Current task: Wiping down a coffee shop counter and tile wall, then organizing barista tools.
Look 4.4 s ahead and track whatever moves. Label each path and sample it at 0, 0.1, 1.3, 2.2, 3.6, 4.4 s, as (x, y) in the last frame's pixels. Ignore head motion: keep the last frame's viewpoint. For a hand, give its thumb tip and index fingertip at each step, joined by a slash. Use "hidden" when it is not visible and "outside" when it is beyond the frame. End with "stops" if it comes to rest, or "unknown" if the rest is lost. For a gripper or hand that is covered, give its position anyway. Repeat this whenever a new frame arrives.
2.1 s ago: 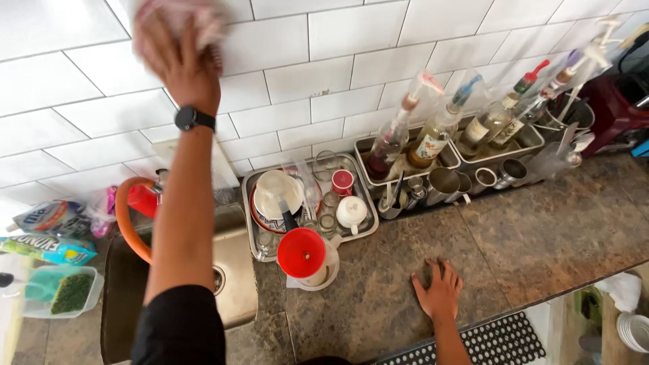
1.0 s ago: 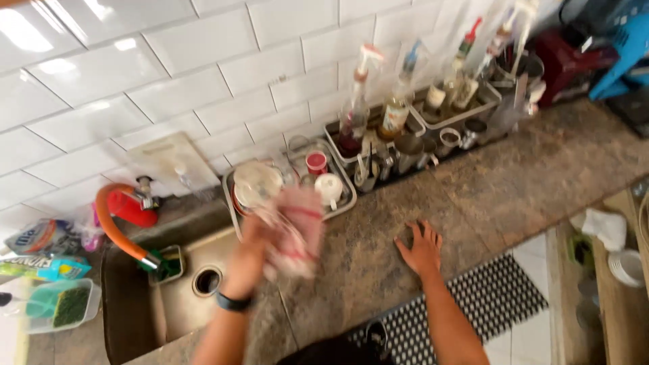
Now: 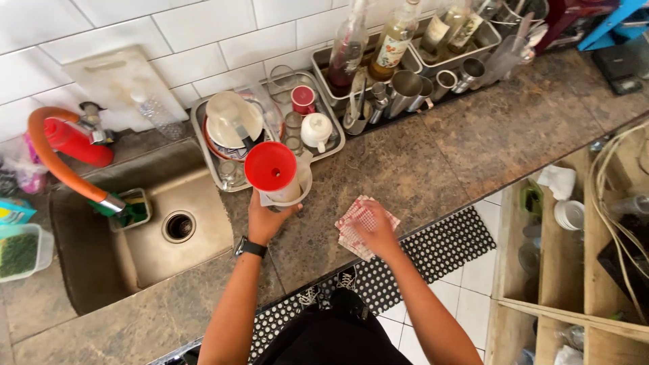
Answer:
red and white checked cloth: (365, 226) (396, 173) stops
plastic pitcher with red funnel: (278, 175) (298, 184) (345, 136) stops
small steel pitcher with white handle: (422, 93) (422, 93) hidden hidden hidden (422, 79)
left hand: (303, 208)/(267, 174) (315, 217)/(287, 180) (329, 215)/(314, 187) (362, 180)/(354, 186) stops
right hand: (355, 225)/(366, 205) (329, 234)/(343, 196) (340, 199)/(371, 175) (390, 83)/(391, 49) (394, 93)/(378, 66) (422, 93)/(439, 69)

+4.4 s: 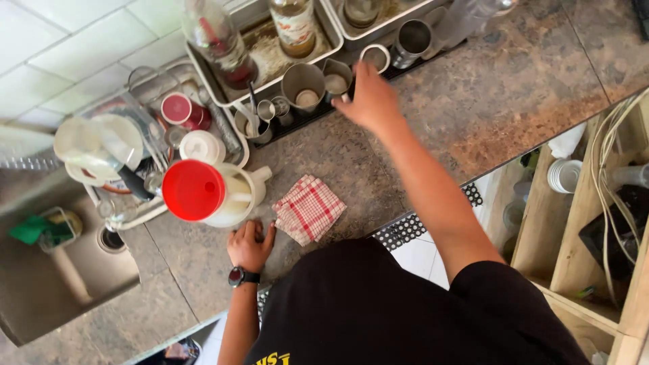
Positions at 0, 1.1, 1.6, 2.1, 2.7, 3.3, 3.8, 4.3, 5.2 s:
red and white checked cloth: (308, 210) (324, 205) (325, 208) (325, 206) (327, 203) (330, 204) (327, 202) (323, 183) (363, 203)
small steel cup with white rim: (374, 59) (374, 59) (373, 68) (361, 74) stops
dark steel cup: (411, 43) (411, 43) (411, 43) (411, 43) (406, 48) (387, 56) stops
small clear measuring cup: (436, 28) (436, 28) (436, 28) (436, 28) (436, 28) (424, 45) (379, 39) stops
left hand: (271, 222)/(259, 235) (326, 203)/(314, 188) (329, 203)/(316, 189) (328, 201)/(316, 188) (330, 199)/(318, 185) (330, 200)/(320, 185) (328, 196)/(319, 183) (329, 178)/(314, 167) (260, 219)/(221, 202)
right hand: (337, 105)/(358, 67) (369, 87)/(374, 90) (364, 82)/(384, 63) (402, 72)/(434, 57) (397, 73)/(425, 54) (428, 59)/(448, 49) (460, 51)/(492, 34) (408, 138)/(413, 126) (334, 220)/(346, 197)

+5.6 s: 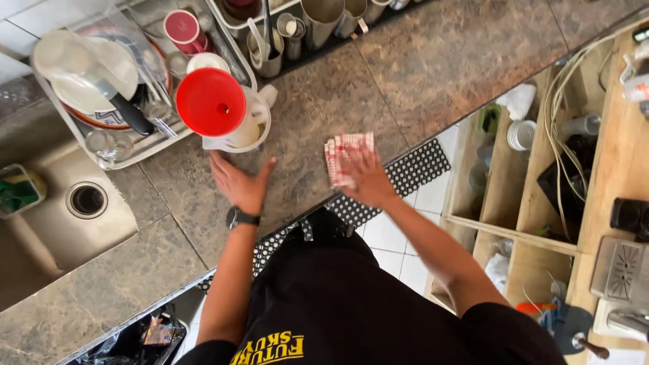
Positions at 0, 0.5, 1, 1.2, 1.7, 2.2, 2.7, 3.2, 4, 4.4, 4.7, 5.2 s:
red and white checked cloth: (349, 159) (317, 166) (303, 182) (391, 133) (326, 146) (333, 142) (472, 71) (478, 92) (484, 73) (471, 33) (421, 65) (448, 46)
left hand: (278, 162)/(213, 146) (249, 204)/(218, 185) (241, 220)/(210, 201) (250, 212)/(220, 192) (244, 210)/(216, 192) (293, 183)/(278, 163) (384, 104)/(374, 85) (386, 103)/(377, 83) (384, 114)/(373, 93) (379, 119)/(366, 100) (371, 116)/(359, 97) (365, 118)/(354, 99)
right hand: (338, 187)/(336, 155) (318, 199)/(304, 173) (304, 209)/(289, 190) (376, 135)/(387, 114) (317, 157)/(309, 141) (328, 171)/(327, 139) (451, 81)/(468, 63) (483, 79)/(484, 93) (464, 77)/(471, 71) (471, 30)/(463, 29) (410, 81)/(418, 60) (437, 55)/(435, 52)

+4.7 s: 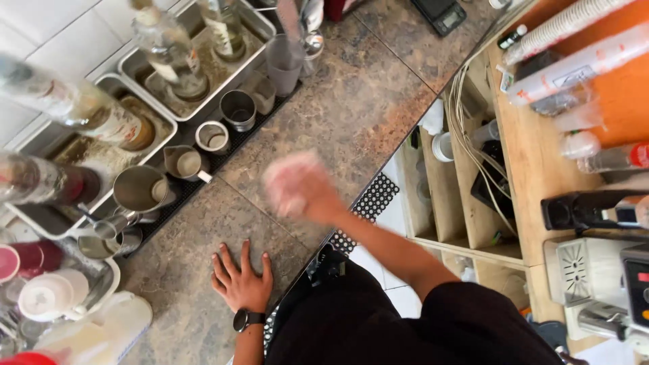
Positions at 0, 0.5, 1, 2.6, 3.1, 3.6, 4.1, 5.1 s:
red and white checked cloth: (294, 181) (306, 167) (415, 68) (371, 65) (439, 77) (411, 69) (407, 50) (389, 24)
left hand: (264, 256)/(243, 243) (261, 257)/(240, 243) (301, 193)/(280, 189) (324, 170)/(300, 165) (323, 168)/(301, 162) (324, 168)/(300, 163) (326, 173)/(307, 165) (325, 167)/(304, 161)
right hand: (291, 201)/(288, 180) (298, 183)/(295, 178) (393, 81)/(401, 60) (367, 86)/(364, 57) (419, 91)/(433, 67) (398, 92)/(397, 68) (389, 71)/(396, 59) (377, 33)/(379, 15)

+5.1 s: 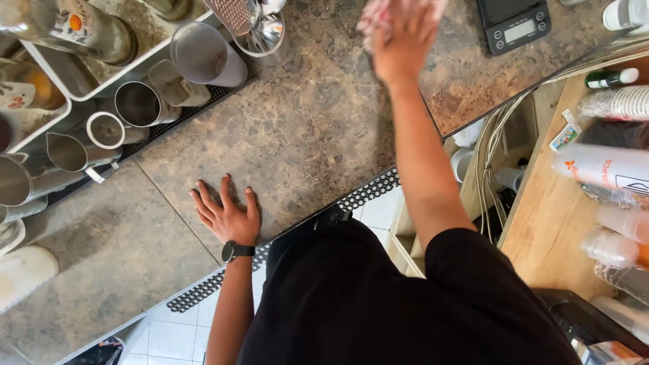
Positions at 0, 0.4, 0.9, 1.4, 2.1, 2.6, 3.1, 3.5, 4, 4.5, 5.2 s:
red and white checked cloth: (402, 15) (403, 21) (434, 44) (416, 52) (353, 47) (324, 40) (298, 41) (305, 121) (238, 183) (212, 189) (233, 201)
left hand: (250, 190)/(226, 176) (249, 190)/(225, 176) (247, 188)/(223, 173) (247, 187)/(224, 173) (250, 190)/(227, 176) (250, 190)/(227, 178) (247, 190)/(224, 176) (247, 195)/(225, 179) (273, 190)/(258, 164) (238, 194)/(219, 169) (266, 219)/(243, 182)
right hand: (381, 24)/outside (387, 28)/(393, 8) (404, 45)/(435, 28) (393, 51)/(408, 28) (329, 56)/(336, 26) (303, 35)/(303, 14) (299, 29)/(296, 21) (300, 143)/(288, 118) (325, 157)/(333, 132) (324, 152)/(337, 126) (322, 152)/(335, 125)

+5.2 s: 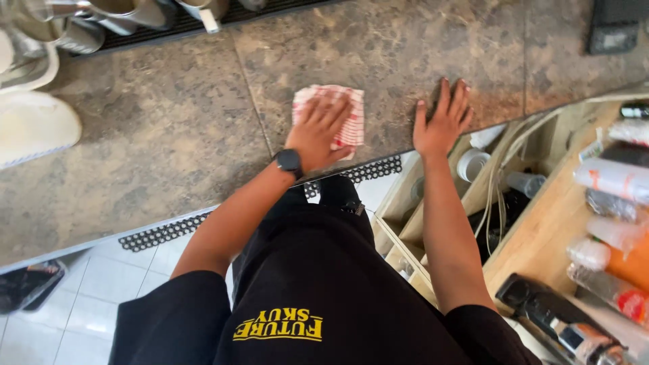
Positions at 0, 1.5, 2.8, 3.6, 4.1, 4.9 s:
red and white checked cloth: (330, 119) hidden (337, 74) (343, 116) (294, 96) (326, 104)
right hand: (420, 103)/(446, 80) (430, 112)/(456, 93) (438, 111)/(464, 91) (431, 107)/(456, 86) (432, 105)/(455, 83) (428, 108)/(454, 87)

